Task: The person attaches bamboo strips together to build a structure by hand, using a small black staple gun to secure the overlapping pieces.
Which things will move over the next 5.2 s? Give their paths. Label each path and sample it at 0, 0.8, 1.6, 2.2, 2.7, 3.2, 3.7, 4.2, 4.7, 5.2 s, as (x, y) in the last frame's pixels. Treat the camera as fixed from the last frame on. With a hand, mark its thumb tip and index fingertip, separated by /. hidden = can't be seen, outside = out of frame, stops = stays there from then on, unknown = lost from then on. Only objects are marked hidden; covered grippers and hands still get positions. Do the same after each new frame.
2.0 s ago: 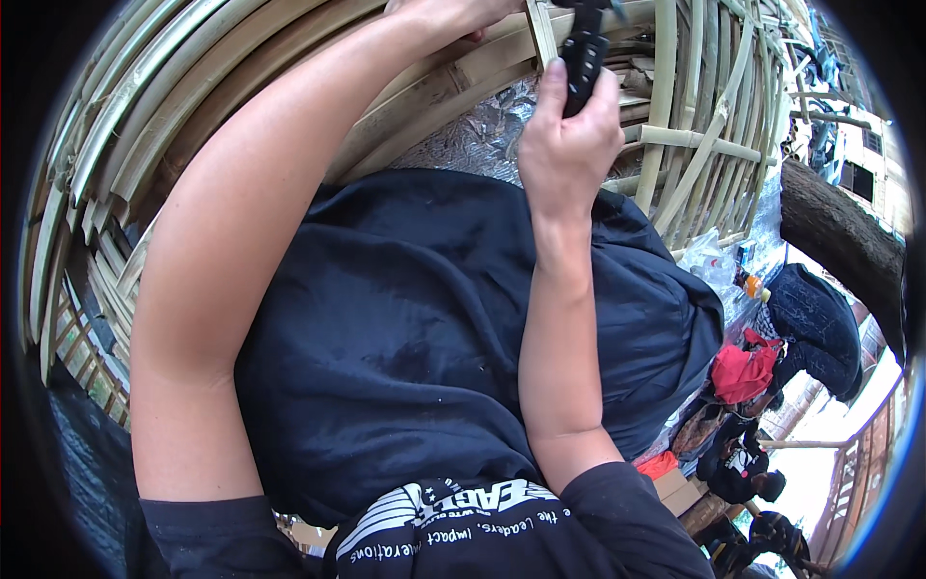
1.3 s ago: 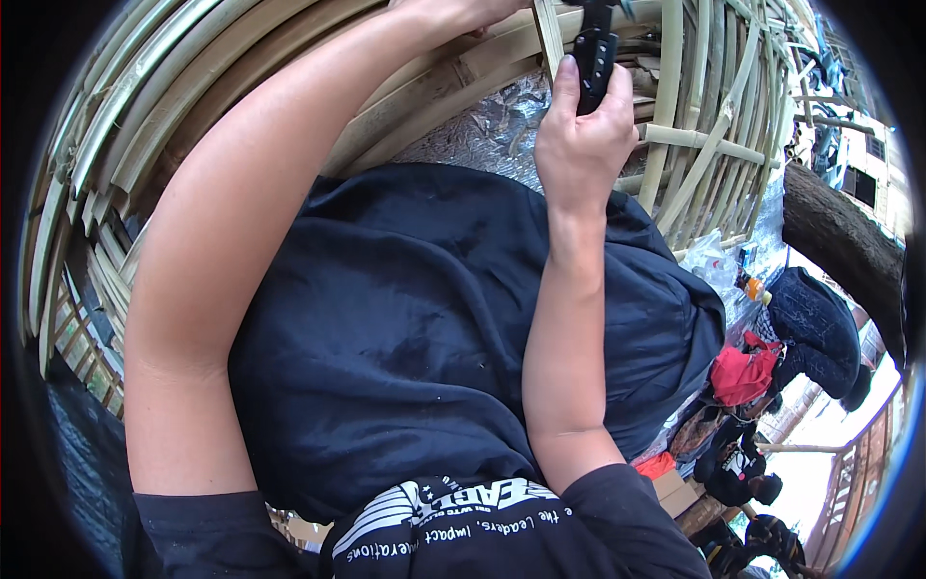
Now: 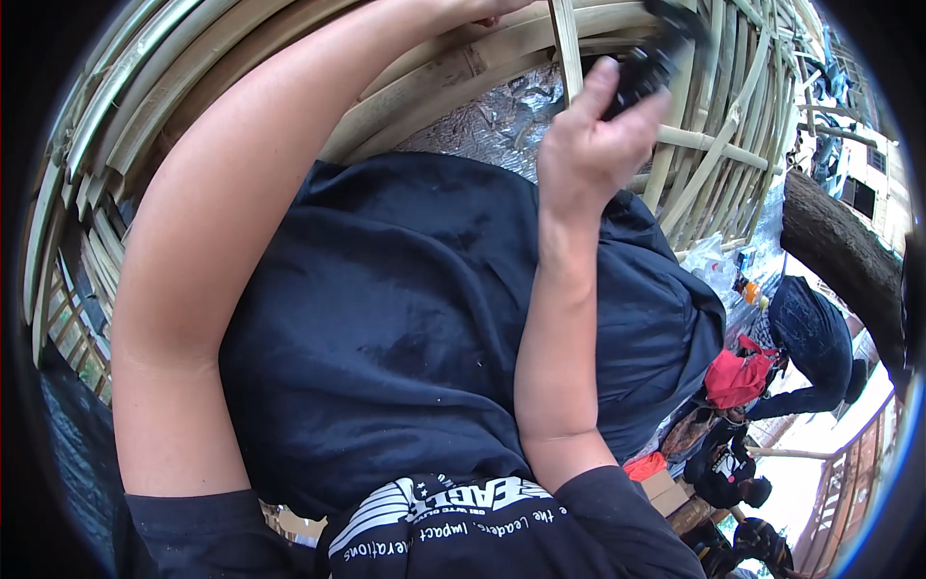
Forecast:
small black multi-tool hammer: (647, 68) (656, 79) (665, 84) (592, 49) (651, 61) (630, 67) (643, 55) (784, 40) hidden outside
crossed bamboo strips nailed together: (567, 43) (569, 56) (571, 58) (556, 34) (565, 57) (568, 49) (588, 33) outside hidden outside
left hand: outside/(502, 2) outside outside outside/(506, 9) outside outside/(514, 3) outside unknown
right hand: (586, 61)/(598, 77) (592, 57)/(595, 84) (612, 74)/(642, 76) (562, 63)/(584, 68) (612, 65)/(612, 86) (599, 74)/(606, 88) (604, 70)/(616, 90) (737, 25)/(735, 56) unknown

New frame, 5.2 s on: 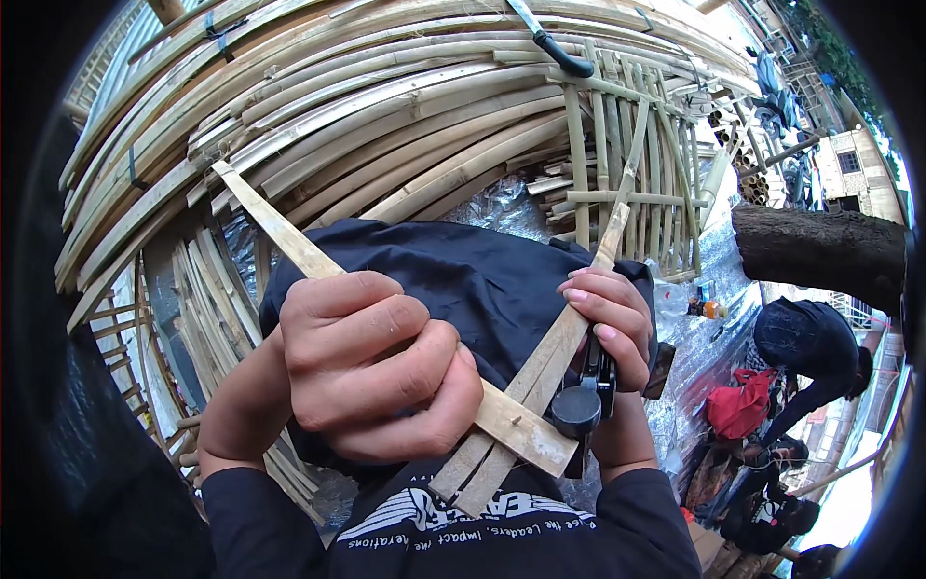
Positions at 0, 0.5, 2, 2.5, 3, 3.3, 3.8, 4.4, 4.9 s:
small black multi-tool hammer: (593, 391) (600, 377) (598, 347) (596, 333) (603, 282) (595, 219) (567, 170) (546, 162) (542, 165)
crossed bamboo strips nailed together: (532, 391) (546, 377) (533, 335) (518, 317) (511, 258) (502, 206) (487, 175) (476, 173) (471, 177)
left hand: (442, 351)/(456, 367) (462, 343)/(474, 351) (487, 341)/(460, 298) (489, 355)/(457, 286) (495, 292)/(454, 240) (480, 224)/(465, 187) (457, 189)/(432, 184) (444, 187)/(425, 179) (432, 186)/(422, 173)
right hand: (547, 338)/(606, 326) (555, 333)/(608, 317) (557, 311)/(601, 296) (549, 300)/(596, 286) (558, 259)/(592, 252) (540, 238)/(574, 220) (527, 200)/(545, 191) (512, 197)/(532, 191) (508, 199)/(526, 194)

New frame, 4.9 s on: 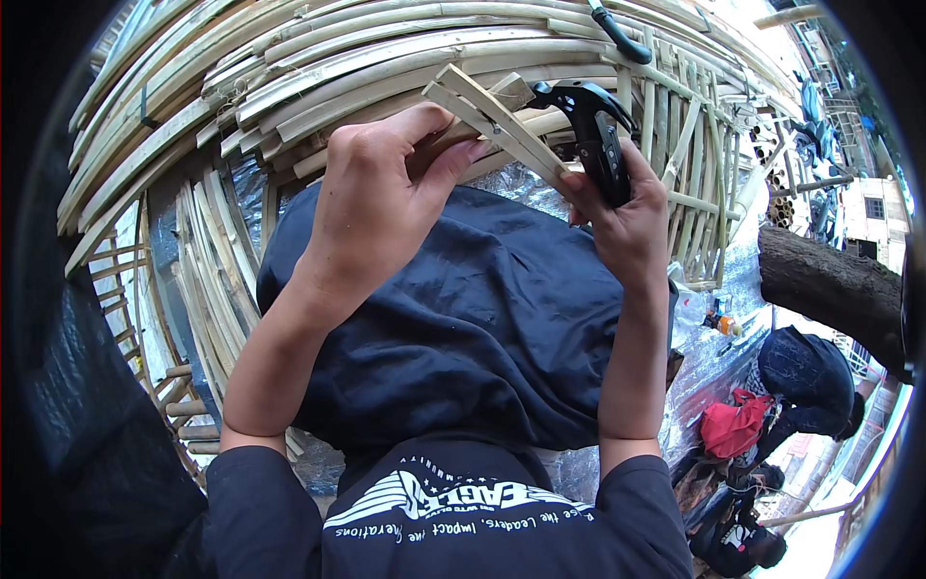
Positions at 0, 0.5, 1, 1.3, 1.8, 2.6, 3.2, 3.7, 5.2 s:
small black multi-tool hammer: (599, 142) (597, 140) (590, 130) (586, 125) (584, 66) (555, 81) (613, 54) (600, 84) (545, 136)
crossed bamboo strips nailed together: (521, 140) (519, 140) (516, 136) (514, 119) (531, 57) (522, 81) (561, 30) (557, 55) (513, 123)
left hand: (476, 143)/(466, 126) (477, 141)/(457, 134) (470, 136)/(457, 121) (474, 118)/(466, 99) (503, 50)/(485, 43) (495, 74)/(483, 60) (508, 7)/outside (530, 41)/(520, 22) (486, 115)/(484, 102)

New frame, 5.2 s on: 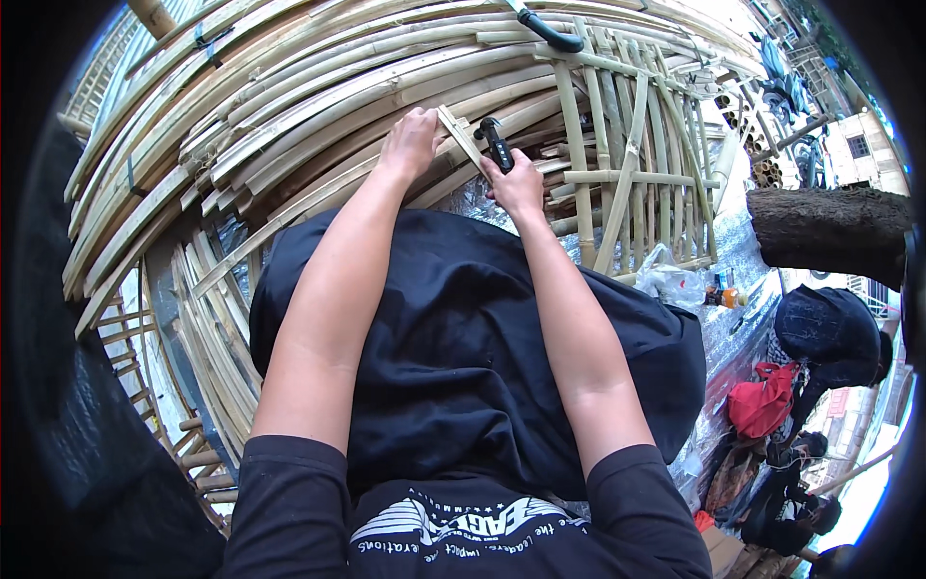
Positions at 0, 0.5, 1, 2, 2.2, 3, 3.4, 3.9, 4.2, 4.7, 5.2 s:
small black multi-tool hammer: (498, 146) (503, 140) (517, 144) (516, 133) (515, 134) (510, 138) (508, 138) (532, 113) (487, 128) (484, 125) (477, 127)
crossed bamboo strips nailed together: (464, 140) (471, 136) (476, 144) (476, 131) (475, 130) (478, 128) (479, 130) (480, 130) (473, 120) stops
left hand: (437, 139)/(433, 127) (445, 137)/(442, 121) (446, 138)/(444, 120) (443, 122)/(443, 93) (447, 120)/(447, 84) (447, 125)/(455, 86) (446, 122)/(466, 95) (445, 119)/(466, 98) (446, 121)/(467, 95) (447, 121)/(462, 91) (449, 120)/(463, 88)
right hand: (482, 160)/(496, 164) (489, 150)/(501, 160) (501, 152)/(513, 166) (502, 140)/(509, 156) (500, 141)/(507, 156) (498, 148)/(509, 154) (498, 148)/(510, 153) (511, 129)/(523, 128) (478, 140)/(492, 139) (473, 140)/(485, 135) (468, 137)/(485, 137)

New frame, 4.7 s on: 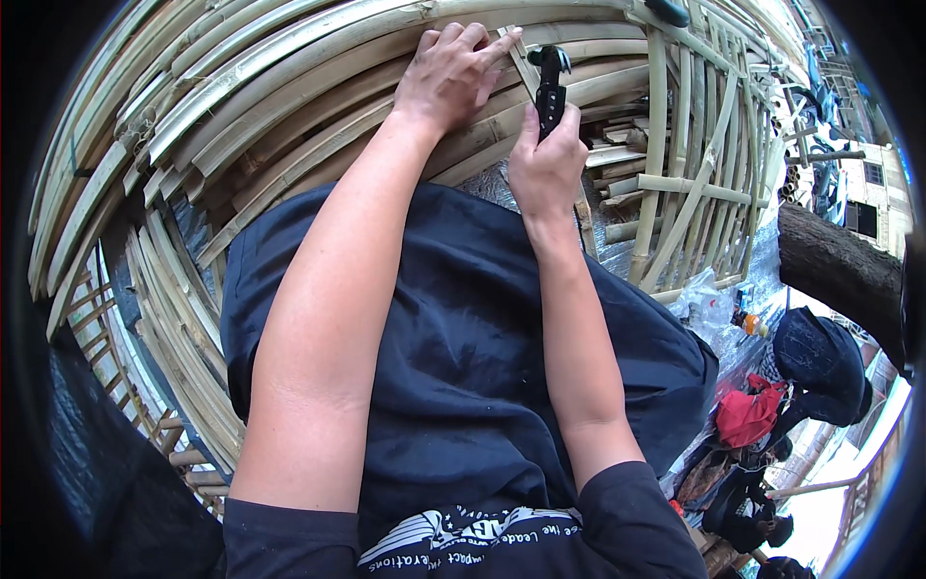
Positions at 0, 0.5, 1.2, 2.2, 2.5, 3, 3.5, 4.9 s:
small black multi-tool hammer: (550, 91) (540, 92) (568, 127) (569, 170) (566, 160) (555, 123) (566, 116) (565, 127)
crossed bamboo strips nailed together: (525, 72) (521, 72) (535, 84) (559, 101) (551, 102) (540, 84) stops
left hand: (490, 71)/(520, 36) (493, 70)/(523, 32) (492, 67)/(519, 33) (521, 87)/(543, 54) (514, 86)/(541, 54) (514, 85)/(541, 53) (516, 81)/(530, 50) (501, 72)/(541, 48)
right hand: (531, 109)/(548, 104) (527, 105)/(548, 108) (540, 137)/(554, 137) (546, 179)/(552, 186) (536, 167)/(553, 160) (533, 138)/(560, 128) (558, 132)/(586, 124) (544, 137)/(566, 127)

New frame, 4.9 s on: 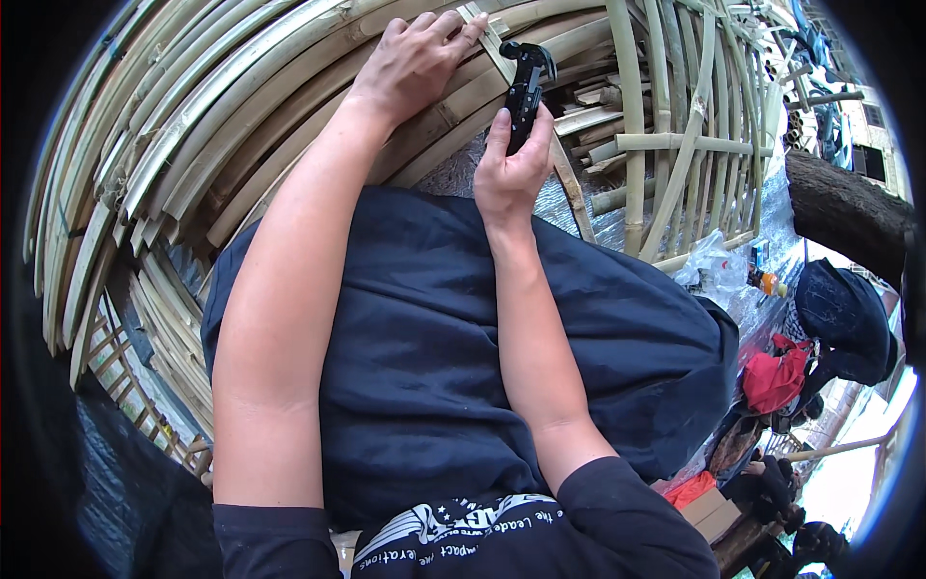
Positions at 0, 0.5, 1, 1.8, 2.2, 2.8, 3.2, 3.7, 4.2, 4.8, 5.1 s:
small black multi-tool hammer: (524, 96) (519, 92) (514, 75) (550, 83) (539, 84) (515, 74) (514, 69) (554, 78) (546, 84) (518, 91) (546, 92)
right hand: (501, 111)/(526, 95) (498, 107)/(520, 91) (498, 97)/(522, 85) (501, 97)/(536, 77) (502, 96)/(536, 76) (500, 94)/(520, 83) (500, 90)/(521, 86) (506, 89)/(531, 87) (519, 96)/(530, 101) (508, 107)/(527, 106) (511, 106)/(530, 106)

